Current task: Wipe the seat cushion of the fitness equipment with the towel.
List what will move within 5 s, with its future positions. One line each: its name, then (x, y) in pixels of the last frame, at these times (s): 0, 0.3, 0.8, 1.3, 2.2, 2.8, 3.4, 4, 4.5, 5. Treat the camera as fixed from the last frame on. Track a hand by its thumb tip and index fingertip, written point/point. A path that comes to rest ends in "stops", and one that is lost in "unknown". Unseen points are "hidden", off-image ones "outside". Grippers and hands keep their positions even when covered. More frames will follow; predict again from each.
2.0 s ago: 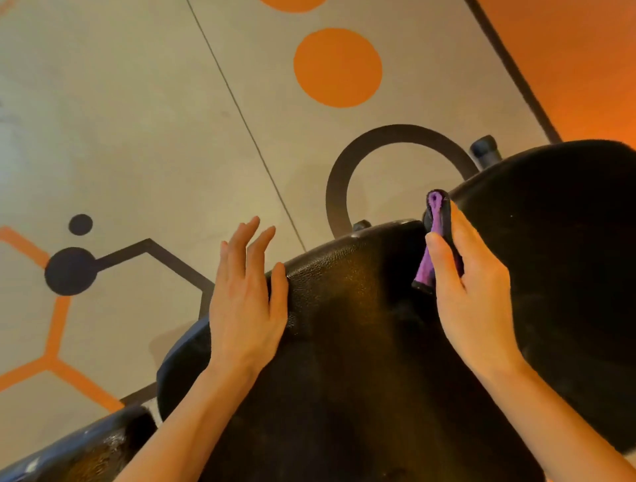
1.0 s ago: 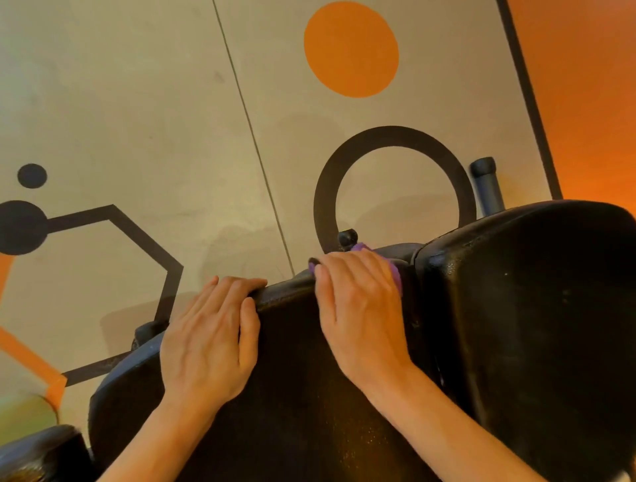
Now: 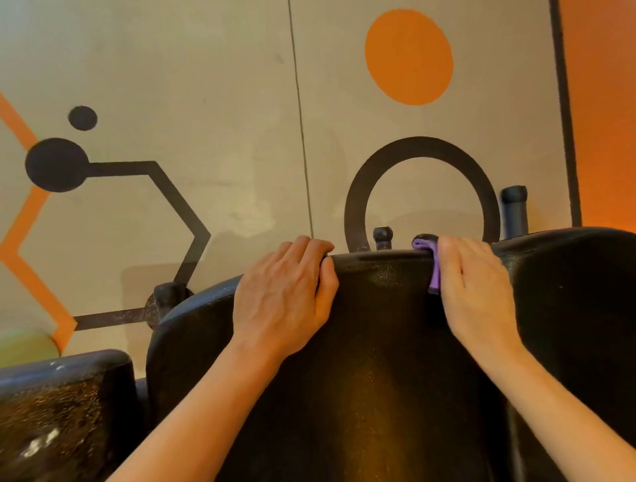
purple towel with black trim: (433, 260) (301, 276) (311, 274) (371, 263) (267, 272) (165, 311) outside outside outside (99, 416)
left hand: (334, 253)/(331, 249) (197, 272)/(218, 268) (181, 279)/(214, 286) (184, 277)/(216, 288) (58, 368)/(95, 331) outside/(2, 363) outside outside outside outside
right hand: (436, 242)/(419, 258) (294, 269)/(289, 253) (309, 278)/(306, 247) (359, 280)/(362, 236) (225, 290)/(238, 277) (131, 354)/(142, 329) outside outside outside/(142, 460) (82, 447)/(114, 388)

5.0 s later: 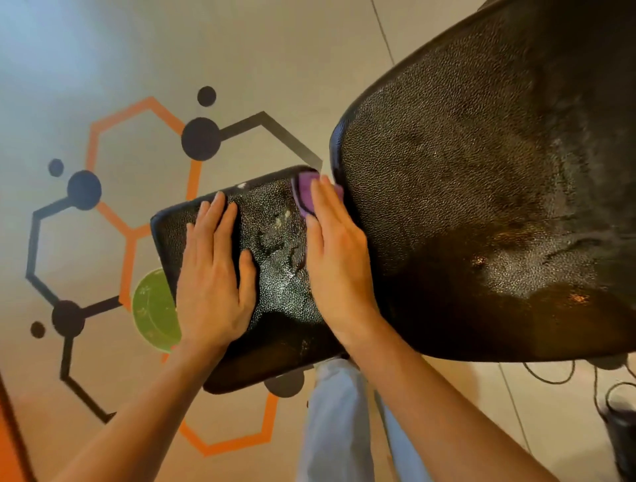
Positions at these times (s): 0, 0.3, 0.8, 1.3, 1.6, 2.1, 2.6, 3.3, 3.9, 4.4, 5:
purple towel with black trim: (314, 196) (335, 265) (350, 327) (338, 290) (292, 315) (314, 295) (347, 288) (293, 311) (230, 313) (266, 281) (288, 256)
left hand: (244, 246)/(227, 203) (245, 247)/(227, 203) (245, 248)/(226, 205) (245, 282)/(251, 229) (238, 281)/(256, 240) (232, 280)/(256, 241) (233, 279)/(256, 244) (199, 252)/(233, 224) stops
right hand: (310, 215)/(318, 178) (334, 283)/(342, 249) (351, 340)/(363, 301) (311, 305)/(342, 270) (257, 340)/(280, 303) (280, 308)/(316, 276) (319, 296)/(368, 288) (266, 309)/(307, 282) (196, 312)/(231, 282) (230, 282)/(265, 251) (255, 258)/(294, 233)

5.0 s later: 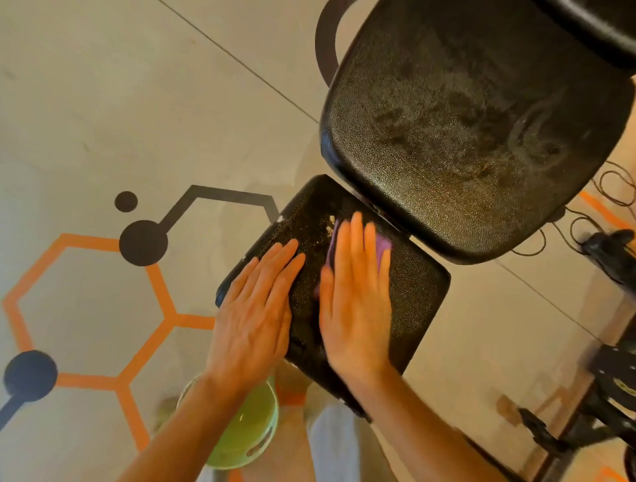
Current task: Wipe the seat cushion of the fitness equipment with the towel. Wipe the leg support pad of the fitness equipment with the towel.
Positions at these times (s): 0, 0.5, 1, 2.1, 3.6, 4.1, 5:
purple towel with black trim: (358, 248) (323, 310) (335, 235) (282, 258) (260, 258) (253, 238) (261, 300)
left hand: (285, 292)/(298, 254) (250, 286)/(247, 245) (253, 285)/(248, 246) (228, 286)/(232, 248) (208, 309)/(207, 267) (194, 319)/(199, 274) (193, 320)/(217, 269)
right hand: (332, 269)/(349, 229) (293, 324)/(306, 275) (319, 239)/(328, 197) (272, 269)/(267, 225) (254, 256)/(248, 249) (236, 243)/(241, 234) (265, 331)/(242, 284)

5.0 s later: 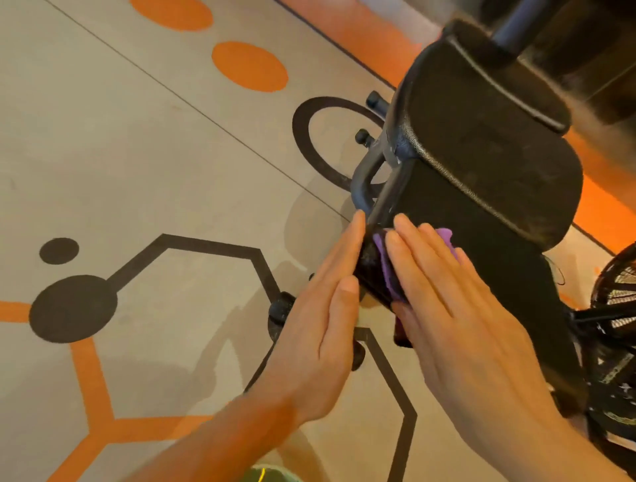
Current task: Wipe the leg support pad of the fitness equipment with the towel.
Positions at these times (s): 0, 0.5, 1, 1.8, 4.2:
purple towel with black trim: (407, 263) (427, 289) (449, 320) (522, 325) hidden

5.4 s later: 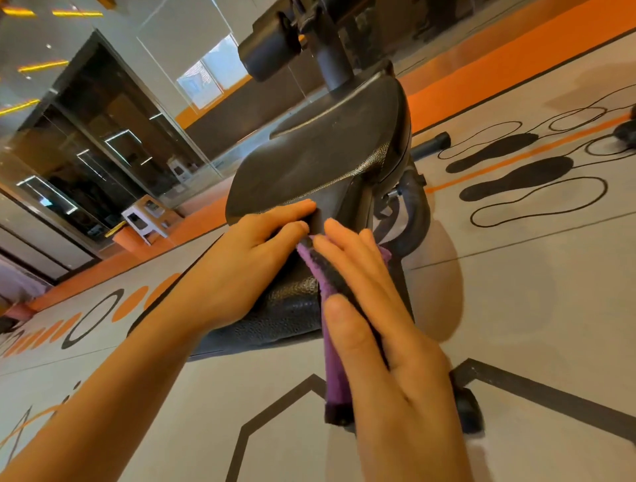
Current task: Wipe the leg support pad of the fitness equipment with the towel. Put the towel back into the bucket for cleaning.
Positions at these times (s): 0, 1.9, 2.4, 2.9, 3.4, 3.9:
purple towel with black trim: (336, 313) (140, 397) outside hidden outside outside
left hand: (319, 212)/(337, 203) (27, 430)/(255, 311) unknown

